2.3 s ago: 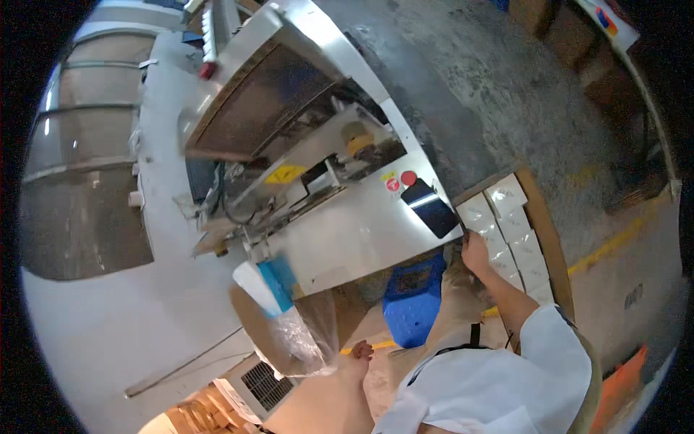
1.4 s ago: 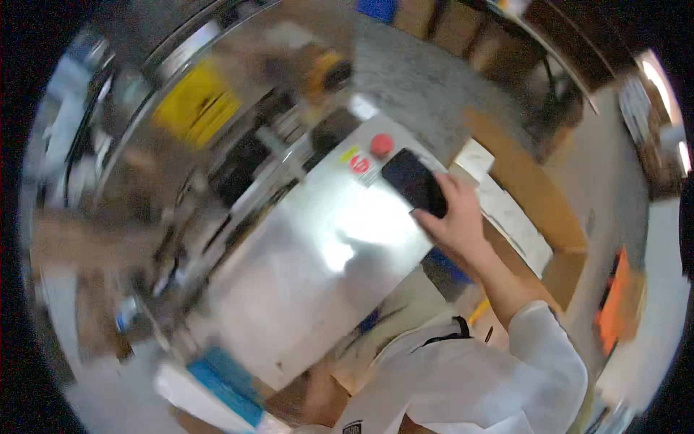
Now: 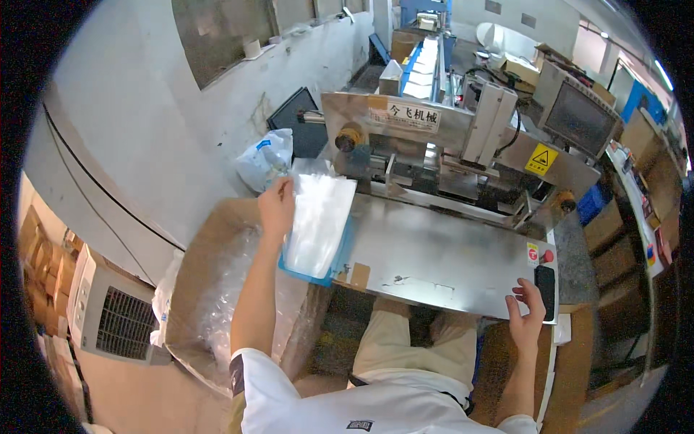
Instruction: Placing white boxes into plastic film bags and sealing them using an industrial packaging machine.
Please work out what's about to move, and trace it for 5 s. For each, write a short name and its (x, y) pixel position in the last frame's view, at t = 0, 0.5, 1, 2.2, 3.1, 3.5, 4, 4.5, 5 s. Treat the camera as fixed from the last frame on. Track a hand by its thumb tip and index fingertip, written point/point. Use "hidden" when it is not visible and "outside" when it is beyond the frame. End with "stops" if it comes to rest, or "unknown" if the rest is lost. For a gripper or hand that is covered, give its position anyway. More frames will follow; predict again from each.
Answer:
clear plastic film bag: (312, 206) (430, 252) (457, 324) (462, 295) (443, 219) (450, 219) (453, 223) (455, 219) hidden
left hand: (294, 182)/(293, 181) (436, 272)/(441, 263) (447, 319)/(448, 314) (447, 286)/(442, 284) (448, 199)/(442, 188) (454, 279)/(443, 254) (454, 281)/(442, 256) (444, 271)/(422, 244) (441, 269)/(422, 244)
right hand: (515, 300)/(526, 281) (476, 285)/(486, 251) (475, 319)/(477, 312) (485, 305)/(488, 300) (459, 211)/(465, 194) (455, 206)/(465, 192) (463, 197)/(471, 187) (467, 190)/(473, 189) (488, 251)/(496, 233)

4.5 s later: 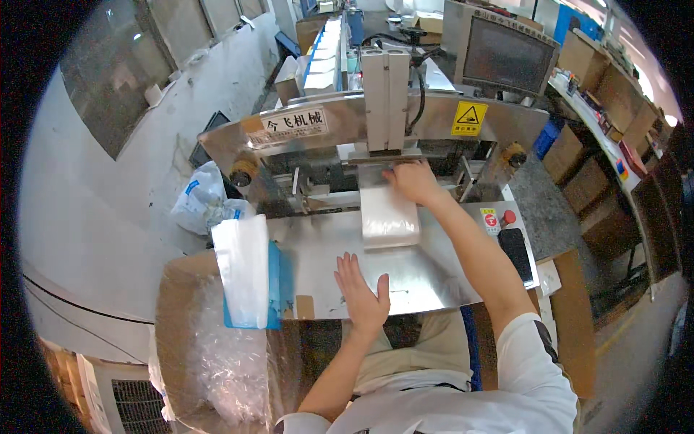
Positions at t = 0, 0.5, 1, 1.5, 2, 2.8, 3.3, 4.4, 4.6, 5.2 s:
clear plastic film bag: hidden hidden hidden hidden hidden hidden hidden (236, 259) (211, 248) (392, 312)
white square tissue pack: (389, 217) (389, 217) (386, 217) (409, 269) (510, 286) (521, 288) hidden hidden hidden hidden
left hand: (389, 277)/(356, 257) (385, 277)/(355, 257) (366, 215)/(354, 210) (388, 256)/(391, 248) (362, 222)/(352, 215) (353, 199)/(343, 202) (359, 206)/(354, 204) (219, 252)/(213, 253) (209, 250)/(207, 248) (382, 300)/(391, 297)
right hand: (391, 177)/(400, 172) (432, 240)/(437, 215) (405, 222)/(419, 201) (426, 308)/(412, 295) (518, 296)/(520, 279) (523, 299)/(514, 308) (536, 314)/(532, 317) (541, 269)/(540, 253) (527, 268)/(527, 250) (416, 292)/(415, 271)

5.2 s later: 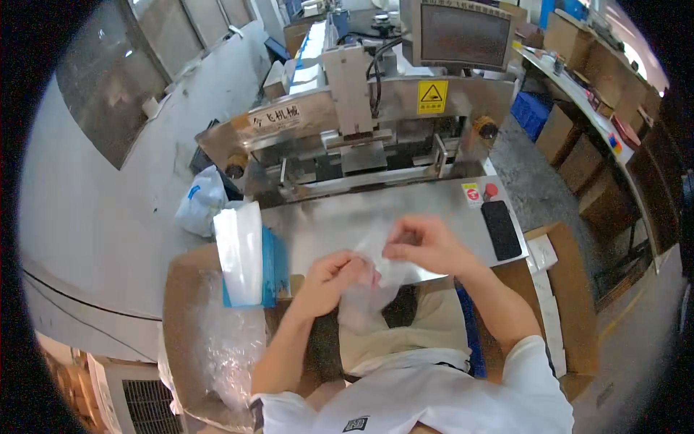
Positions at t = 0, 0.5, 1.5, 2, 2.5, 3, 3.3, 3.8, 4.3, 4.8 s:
clear plastic film bag: (371, 277) (403, 286) (399, 275) (380, 242) (368, 198) (371, 196) (375, 201) (371, 194) hidden hidden
left hand: (362, 266)/(372, 265) (387, 259)/(391, 252) (384, 270)/(383, 269) (356, 228)/(351, 229) (354, 158)/(357, 155) (399, 251)/(375, 231) (398, 254)/(377, 235) (390, 248)/(357, 226) (380, 247)/(344, 230) (357, 223)/(334, 214)
right hand: (391, 256)/(391, 237) (420, 250)/(423, 247) (424, 273)/(426, 265) (412, 225)/(411, 227) (384, 164)/(386, 162) (378, 175)/(378, 161) (378, 175)/(377, 160) (374, 165)/(379, 158) (406, 179)/(406, 158) (414, 207)/(421, 189)

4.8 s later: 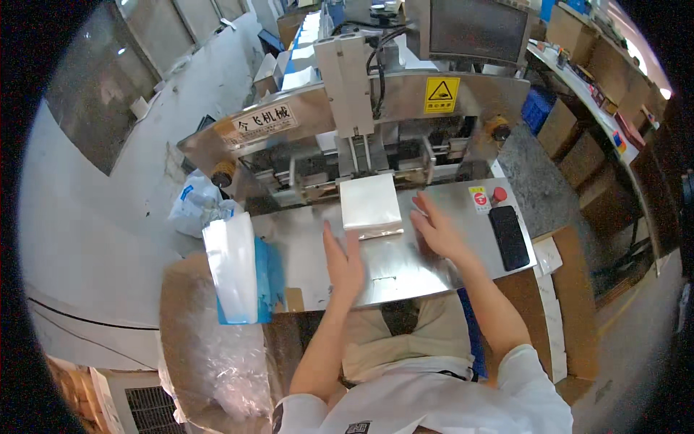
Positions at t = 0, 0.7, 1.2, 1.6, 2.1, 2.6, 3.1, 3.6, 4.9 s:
clear plastic film bag: hidden hidden hidden hidden hidden (237, 259) (227, 263) (384, 299) (378, 231)
white square tissue pack: (370, 205) (389, 243) (467, 258) (578, 295) (552, 286) stops
left hand: (356, 233)/(331, 223) (360, 237)/(363, 233) (405, 225)/(395, 212) (340, 189)/(328, 192) (211, 250)/(219, 240) (214, 263)/(203, 258) (205, 244)/(204, 245) (364, 298)/(366, 290) (354, 214)/(350, 215)
right hand: (417, 214)/(424, 193) (410, 272)/(405, 239) (487, 264)/(486, 248) (580, 300)/(579, 299) (555, 291)/(553, 298) (567, 255)/(570, 246) (544, 238)/(547, 221) (412, 283)/(411, 252) (406, 208)/(406, 208)

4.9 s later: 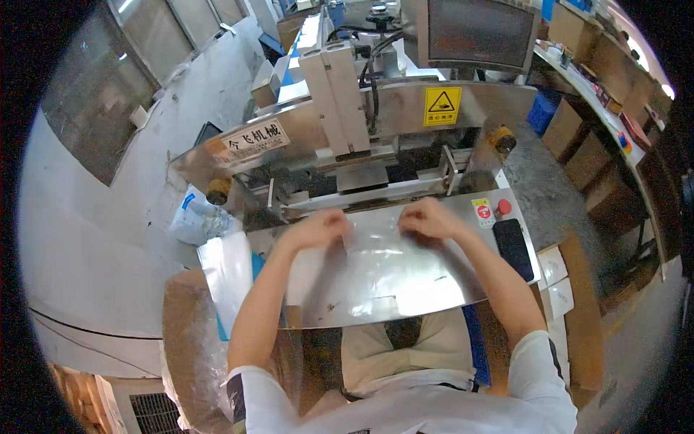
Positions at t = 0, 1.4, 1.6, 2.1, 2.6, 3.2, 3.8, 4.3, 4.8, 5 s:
clear plastic film bag: (375, 247) (368, 214) (369, 214) hidden hidden hidden hidden hidden hidden hidden
white square tissue pack: hidden hidden hidden (366, 226) (366, 226) (385, 242) (504, 278) (549, 336) hidden hidden
left hand: (350, 230)/(347, 230) (392, 282)/(362, 261) (386, 280)/(351, 260) (381, 281)/(344, 262) (354, 256)/(330, 244) (346, 241)/(363, 239) (389, 232)/(372, 226) (348, 208)/(343, 206) (178, 322)/(169, 312) (190, 337)/(181, 332)
right hand: (404, 223)/(404, 222) (375, 180)/(374, 165) (376, 175)/(379, 168) (400, 198)/(396, 176) (425, 238)/(428, 217) (407, 269)/(397, 237) (524, 290)/(522, 279) (554, 341)/(546, 347) (554, 315)/(556, 307) (557, 292)/(559, 282)

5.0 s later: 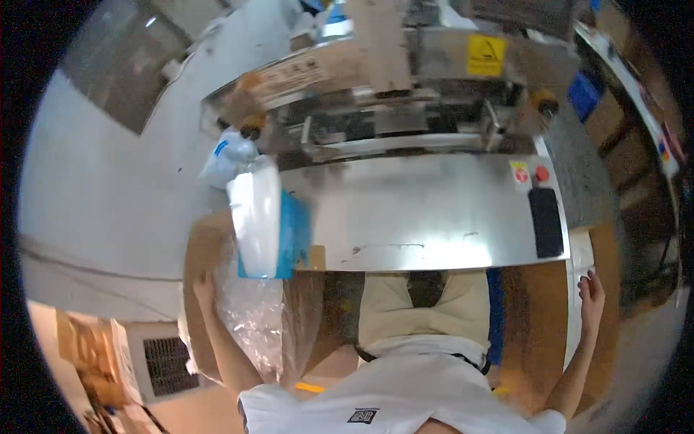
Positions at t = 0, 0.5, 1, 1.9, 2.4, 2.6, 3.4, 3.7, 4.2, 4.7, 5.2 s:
clear plastic film bag: hidden (257, 200) (359, 223) (440, 279) (421, 253) (414, 219) (410, 158) (414, 163) (417, 161) hidden hidden
left hand: (214, 271)/(206, 265) (234, 197)/(234, 197) (361, 253)/(368, 238) (427, 280)/(428, 271) (391, 238)/(388, 240) (391, 188)/(386, 192) (429, 224)/(413, 203) (432, 227)/(413, 207) (428, 228)/(410, 207) (414, 220)/(382, 199) (407, 214)/(379, 193)
right hand: (586, 283)/(590, 274) (589, 256)/(592, 238) (466, 245)/(475, 213) (460, 280)/(463, 271) (460, 246)/(463, 240) (452, 191)/(454, 192) (419, 146)/(422, 125) (417, 140)/(423, 122) (419, 130)/(425, 115) (428, 129)/(433, 114) (460, 183)/(468, 159)

